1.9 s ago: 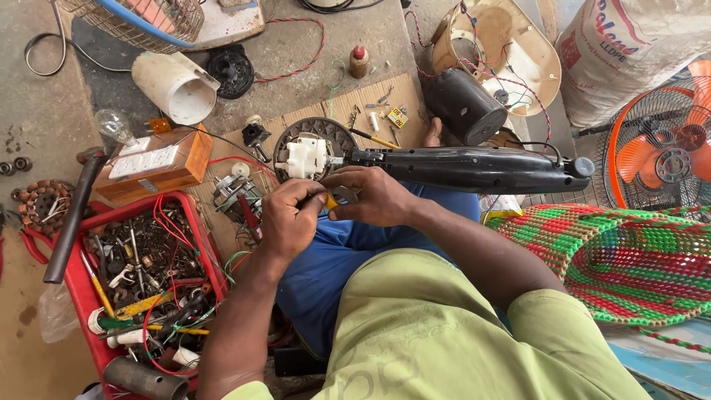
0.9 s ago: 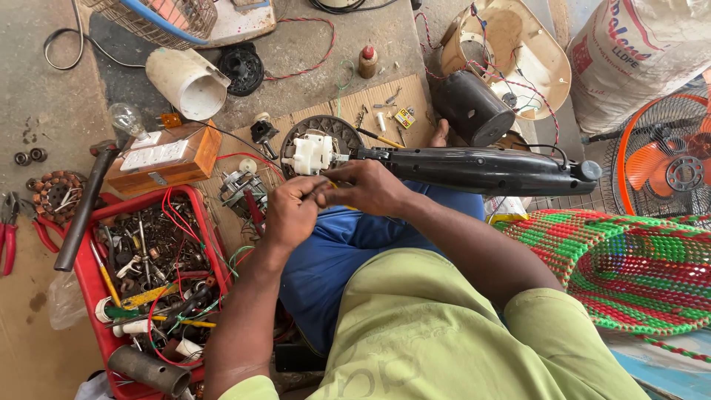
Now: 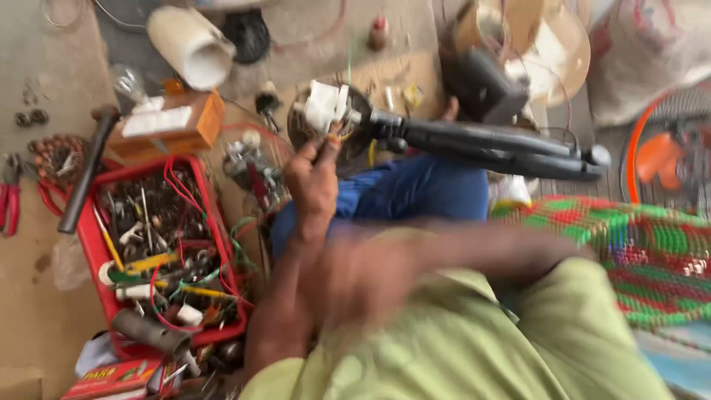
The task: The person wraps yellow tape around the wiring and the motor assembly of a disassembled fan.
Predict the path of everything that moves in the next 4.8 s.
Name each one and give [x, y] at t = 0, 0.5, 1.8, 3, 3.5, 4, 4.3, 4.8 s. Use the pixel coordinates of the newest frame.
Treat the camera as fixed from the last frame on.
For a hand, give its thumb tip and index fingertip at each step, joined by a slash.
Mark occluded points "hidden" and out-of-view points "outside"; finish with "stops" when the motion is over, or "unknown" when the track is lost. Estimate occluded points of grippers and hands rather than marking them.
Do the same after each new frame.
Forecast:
yellow tape roll: [385, 171] [444, 179] [313, 121] [323, 140] [323, 144] [333, 138] [328, 146] [349, 118]
fan motor with black stand and wiring: [439, 137] [418, 153] [413, 154] [416, 154] [417, 154] [420, 154] [418, 156] [427, 152]
left hand: [325, 154]/[327, 156] [332, 163]/[335, 153] [309, 157]/[313, 148] [316, 163]/[311, 148] [324, 161]/[308, 141] [329, 165]/[309, 149] [327, 168]/[311, 131] [332, 156]/[310, 149]
right hand: [332, 271]/[333, 265] [438, 154]/[423, 157] [325, 146]/[309, 132] [332, 164]/[325, 144] [329, 168]/[326, 147] [333, 167]/[337, 153] [331, 171]/[334, 156] [341, 159]/[346, 141]

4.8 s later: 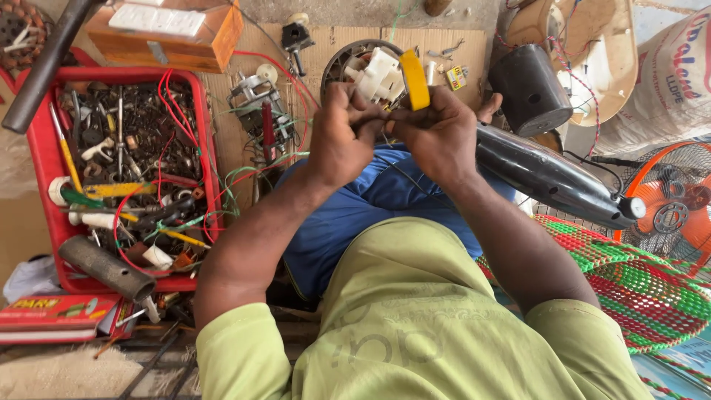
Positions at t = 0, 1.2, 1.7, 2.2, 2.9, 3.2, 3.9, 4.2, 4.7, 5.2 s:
yellow tape roll: [414, 80] [401, 88] [471, 65] [409, 115] [422, 96] [423, 91] [421, 80] [418, 90] [415, 87] [423, 72]
fan motor with black stand and wiring: [487, 144] [488, 145] [513, 161] [484, 141] [515, 155] stops
left hand: [379, 118]/[359, 103] [379, 122]/[360, 112] [346, 115]/[334, 102] [372, 158]/[370, 127] [400, 129]/[407, 115] [395, 126]/[400, 109] [389, 124]/[391, 114] [390, 129]/[391, 120] [390, 131]/[395, 121] [392, 120]/[394, 109]
right hand: [390, 125]/[402, 106] [401, 118]/[405, 98] [434, 111]/[450, 86] [385, 148]/[400, 128] [410, 126]/[422, 107] [405, 125]/[417, 108] [403, 114]/[413, 97] [408, 133]/[410, 112] [406, 130]/[414, 100] [407, 113]/[411, 86]

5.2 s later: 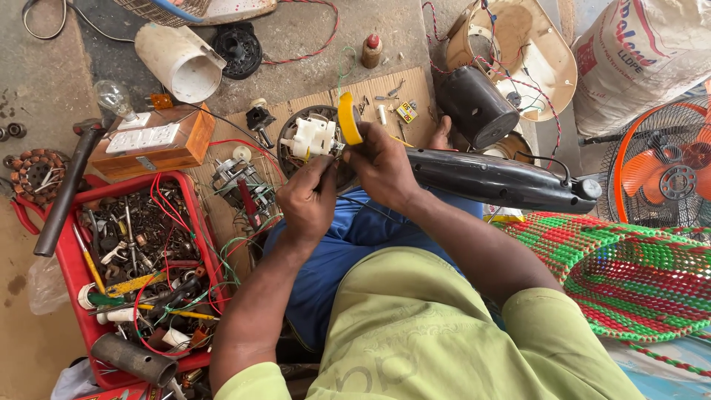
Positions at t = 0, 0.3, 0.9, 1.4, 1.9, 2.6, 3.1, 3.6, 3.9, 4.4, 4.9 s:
yellow tape roll: [350, 119] [346, 115] [348, 122] [354, 118] [359, 118] [366, 153] [343, 169] [345, 174] [339, 186] [334, 161] [345, 179]
fan motor with black stand and wiring: [435, 170] [436, 170] [438, 169] [444, 171] [431, 174] [431, 175] [422, 171] [418, 172] [421, 173] [435, 174] [431, 174]
left hand: [330, 165]/[328, 157] [327, 167]/[330, 158] [330, 169]/[334, 158] [328, 171]/[335, 159] [326, 169]/[331, 161] [326, 172]/[328, 162] [326, 175]/[323, 147] [326, 169]/[329, 159] [324, 168]/[327, 160] [328, 182]/[334, 174] [324, 175]/[327, 168]
right hand: [346, 155]/[345, 132] [347, 150]/[349, 126] [345, 160]/[344, 136] [346, 153]/[344, 130] [349, 157]/[350, 135] [367, 177]/[364, 156] [356, 189]/[350, 177] [352, 197]/[346, 182] [347, 216]/[342, 183] [362, 203]/[353, 129] [349, 203]/[347, 157]

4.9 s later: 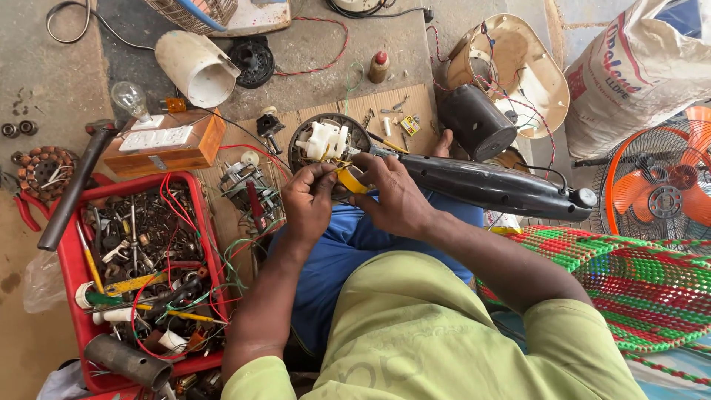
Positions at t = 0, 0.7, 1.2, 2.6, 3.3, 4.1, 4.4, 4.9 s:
yellow tape roll: [353, 178] [355, 184] [351, 163] [340, 165] [359, 178] [364, 159] [366, 166] [359, 181]
right hand: [357, 202]/[357, 156] [351, 215]/[356, 168] [368, 204]/[368, 134] [361, 204]/[365, 128] [361, 203]/[366, 165] [374, 181]/[371, 136] [371, 185]/[370, 147] [358, 207]/[363, 163]

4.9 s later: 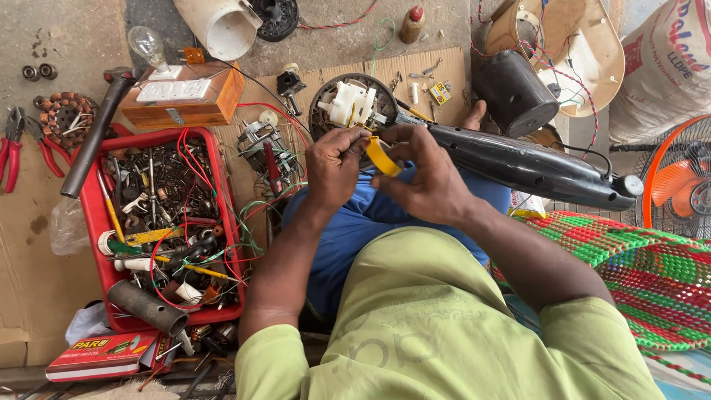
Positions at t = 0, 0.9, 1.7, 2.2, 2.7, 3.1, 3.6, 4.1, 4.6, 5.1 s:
yellow tape roll: [383, 157] [391, 146] [382, 124] [392, 136] [371, 142] [372, 139] [372, 144] [357, 135] [394, 179] [429, 219]
fan motor with black stand and wiring: [470, 150] [471, 152] [481, 151] [491, 145] [483, 139] [477, 141] [477, 144] [472, 147] [485, 133] [481, 147]
left hand: [362, 140]/[366, 130] [369, 142]/[370, 131] [371, 146]/[371, 142] [368, 139]/[372, 127] [358, 133]/[361, 133] [356, 140]/[363, 131] [355, 147]/[363, 135] [340, 135]/[345, 130] [351, 149]/[353, 142] [357, 170]/[346, 149]
right hand: [380, 184]/[390, 137] [390, 167]/[399, 129] [394, 155]/[394, 103] [399, 159]/[393, 140] [372, 153]/[369, 121] [365, 155]/[366, 119] [363, 161]/[358, 131] [354, 142]/[366, 147] [373, 231]/[365, 218] [424, 199]/[415, 204]

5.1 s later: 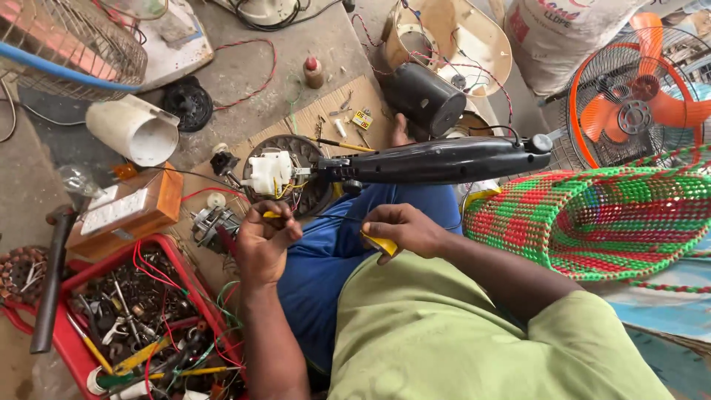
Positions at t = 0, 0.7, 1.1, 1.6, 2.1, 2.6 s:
yellow tape roll: [380, 242] [392, 228] [406, 226] [406, 229] [402, 223] [398, 224]
left hand: [294, 226]/[278, 211] [262, 209]/[266, 198] [266, 210]/[265, 201] [263, 209]/[264, 200] [264, 211]/[263, 202] [263, 219]/[260, 206]
right hand: [367, 226]/[364, 233] [386, 211]/[379, 215] [403, 207]/[396, 211] [401, 213]/[395, 211] [401, 229]/[397, 208] [399, 244]/[399, 235]

